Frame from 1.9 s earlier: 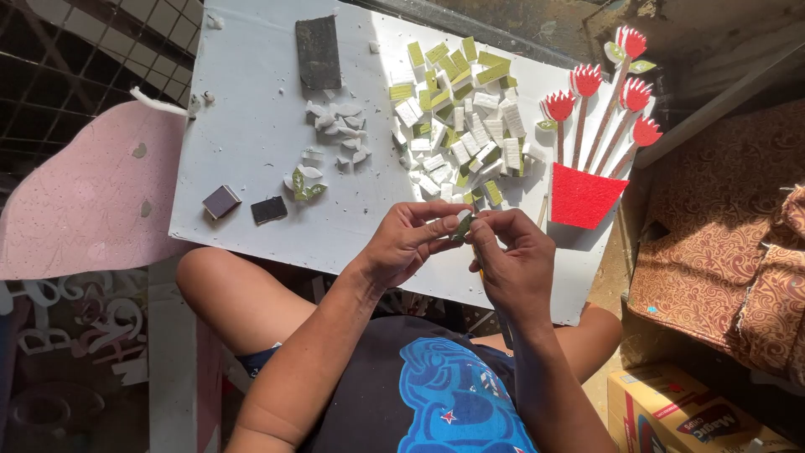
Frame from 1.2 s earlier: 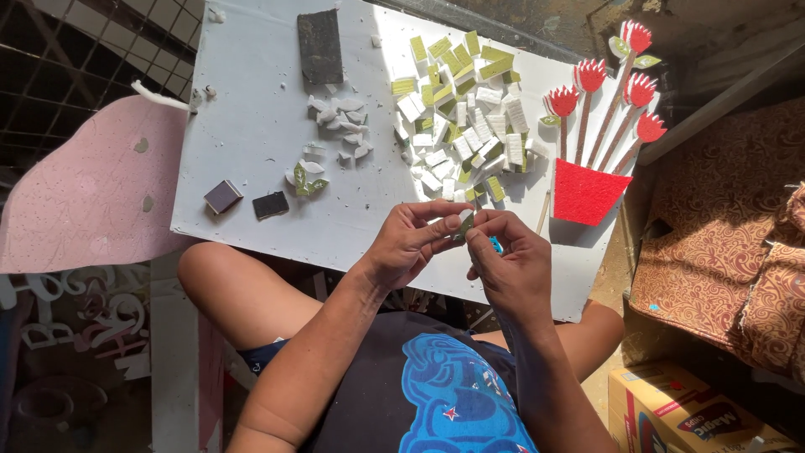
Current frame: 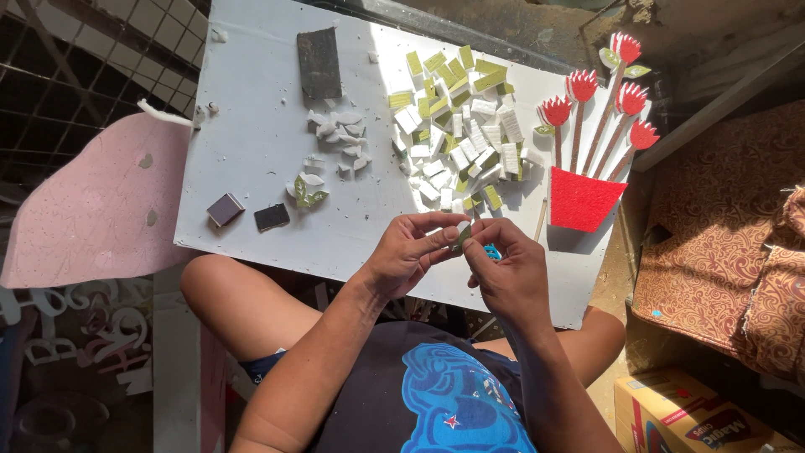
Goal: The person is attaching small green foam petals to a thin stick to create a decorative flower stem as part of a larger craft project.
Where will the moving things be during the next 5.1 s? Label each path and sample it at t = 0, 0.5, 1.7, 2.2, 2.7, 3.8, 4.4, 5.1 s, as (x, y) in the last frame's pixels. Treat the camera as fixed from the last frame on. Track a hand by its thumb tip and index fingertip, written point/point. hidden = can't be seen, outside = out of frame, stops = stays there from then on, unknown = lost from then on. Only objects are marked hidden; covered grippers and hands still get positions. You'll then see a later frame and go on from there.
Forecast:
left hand: (455, 229)/(466, 215) (447, 222)/(455, 204) (445, 222)/(451, 199) (446, 220)/(452, 203) stops
right hand: (465, 243)/(464, 249) (485, 226)/(480, 224) (471, 224)/(468, 226) (468, 225)/(466, 225) (468, 225)/(465, 227) (466, 228)/(466, 236) (465, 232)/(465, 242) (460, 237)/(462, 246)

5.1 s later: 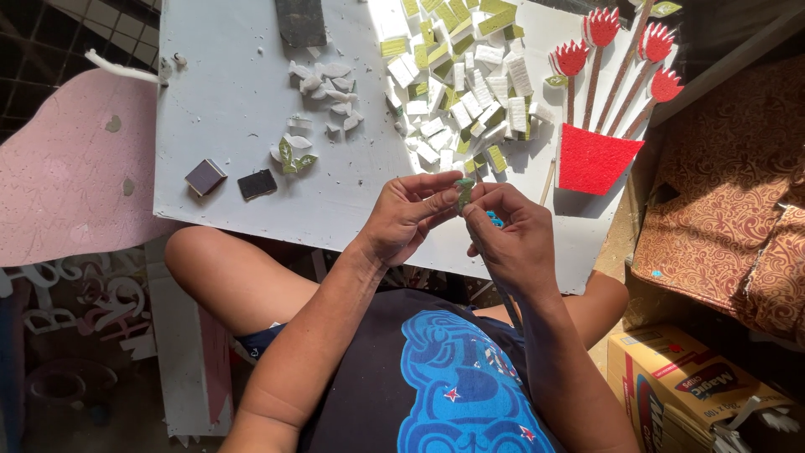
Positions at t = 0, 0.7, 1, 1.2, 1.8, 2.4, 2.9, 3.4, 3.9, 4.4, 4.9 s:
small green and white foam leaf: (463, 193) (463, 195) (464, 194) (465, 198) (464, 195) (465, 195) (463, 195) (456, 186) (455, 186) (457, 183) (447, 175)
long thin metal blade: (494, 267) (493, 265) (494, 267) (496, 267) (494, 267) (496, 268) (497, 267) (499, 261) (504, 260) (502, 261) (511, 284)
left hand: (452, 192)/(457, 174) (451, 196)/(457, 176) (451, 196)/(457, 176) (452, 198)/(458, 177) (453, 199)/(459, 176) (454, 198)/(460, 177) (451, 194)/(458, 174) (442, 188)/(448, 164) (441, 189)/(448, 168) (445, 188)/(449, 164) (429, 174)/(434, 161)
right hand: (465, 206)/(467, 216) (476, 200)/(472, 204) (476, 199)/(473, 204) (471, 205)/(472, 212) (477, 200)/(473, 205) (474, 201)/(472, 207) (475, 202)/(474, 207) (481, 205)/(481, 212) (496, 199)/(494, 212) (494, 205)/(494, 216) (476, 235)/(477, 246)

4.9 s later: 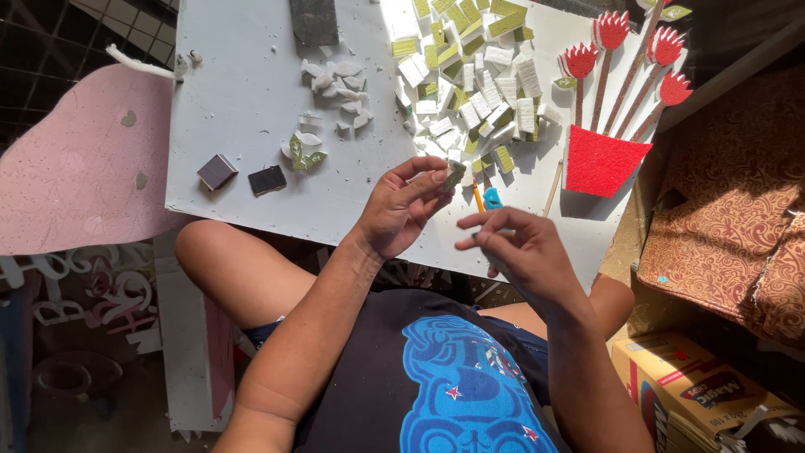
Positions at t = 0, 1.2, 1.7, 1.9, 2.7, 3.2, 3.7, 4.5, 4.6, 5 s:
small green and white foam leaf: (453, 175) (462, 187) (462, 188) (462, 188) (465, 190) (466, 191) stops
long thin metal blade: (516, 284) (498, 251) (494, 251) (494, 251) (494, 253) stops
left hand: (436, 174)/(441, 161) (446, 177)/(461, 163) (450, 179)/(463, 168) (450, 180)/(463, 169) (455, 186)/(466, 170) (457, 187)/(468, 171) stops
right hand: (481, 235)/(482, 245) (483, 190)/(479, 194) (474, 191)/(472, 197) (476, 189)/(472, 195) (476, 189)/(472, 196) (479, 191)/(474, 199) stops

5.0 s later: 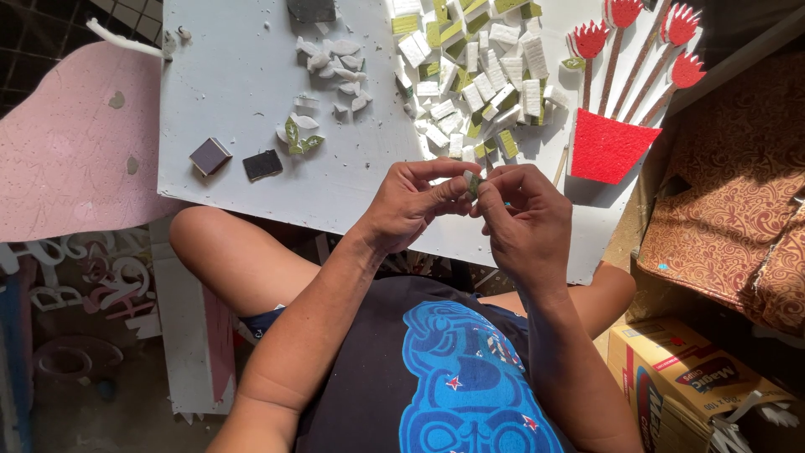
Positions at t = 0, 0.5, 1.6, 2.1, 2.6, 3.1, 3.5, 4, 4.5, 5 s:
small green and white foam leaf: (473, 185) (473, 187) (472, 182) (472, 183) (473, 187) (474, 187) (472, 188) (467, 186) (463, 180) (448, 175)
long thin metal blade: (501, 250) (502, 254) (502, 255) (501, 255) (503, 261) (505, 261) (504, 260) (511, 257) (510, 273) (549, 254)
left hand: (461, 181)/(475, 164) (463, 182)/(477, 168) (458, 176)/(474, 159) (459, 179)/(474, 161) (461, 182)/(477, 166) (462, 183)/(477, 166) (460, 185)/(475, 167) (449, 180)/(467, 165) (447, 174)/(463, 154) (443, 167)/(449, 149)
right hand: (483, 184)/(480, 193) (481, 189)/(479, 201) (486, 184)/(482, 191) (486, 188)/(481, 193) (481, 192)/(480, 202) (486, 191)/(484, 200) (484, 190)/(480, 199) (501, 195)/(495, 204) (483, 214)/(480, 225) (544, 198)/(536, 200)

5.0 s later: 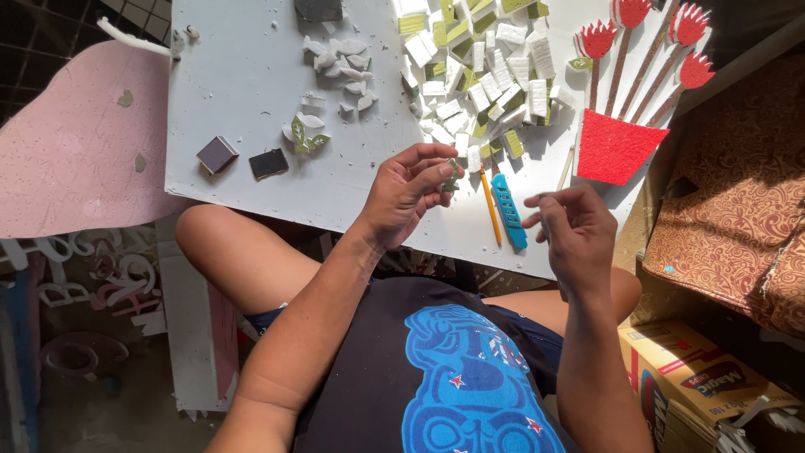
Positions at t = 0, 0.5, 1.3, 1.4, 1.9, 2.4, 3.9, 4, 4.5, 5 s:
small green and white foam leaf: (453, 175) (450, 168) (457, 171) (457, 177) (462, 175) (457, 176) (466, 183) stops
long thin metal blade: (553, 255) (538, 266) (528, 265) (528, 265) (527, 266) (525, 267) (510, 240) stops
left hand: (447, 167)/(454, 149) (455, 179)/(461, 150) (463, 188)/(465, 150) (460, 165)/(468, 154) (459, 190)/(472, 155) (461, 174)/(467, 156) (454, 181)/(465, 160) stops
right hand: (548, 199)/(541, 201) (528, 215)/(520, 215) (514, 214)/(509, 213) (514, 214)/(508, 214) (513, 215)/(507, 215) (509, 215)/(504, 216) (485, 184)/(483, 187) (484, 183)/(481, 185) stops

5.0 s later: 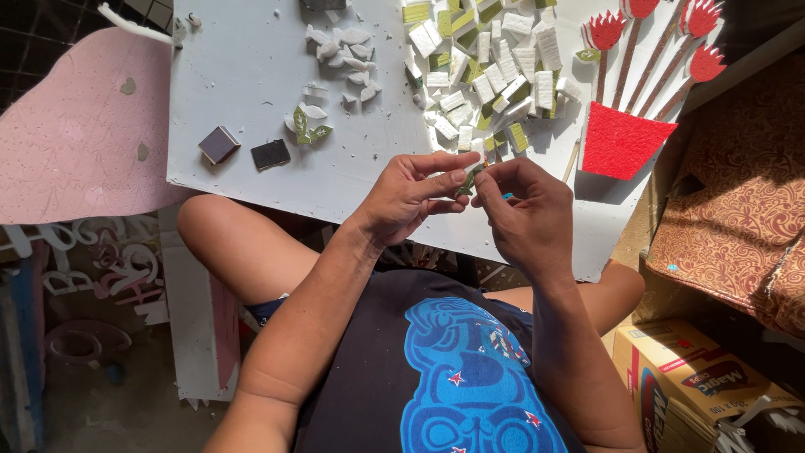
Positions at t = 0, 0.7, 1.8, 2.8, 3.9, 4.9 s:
right hand: (481, 177)/(480, 182) (482, 184)/(480, 187) (479, 187)/(480, 190) (490, 188)/(487, 193) (477, 195)/(474, 196) (472, 199)/(473, 202)

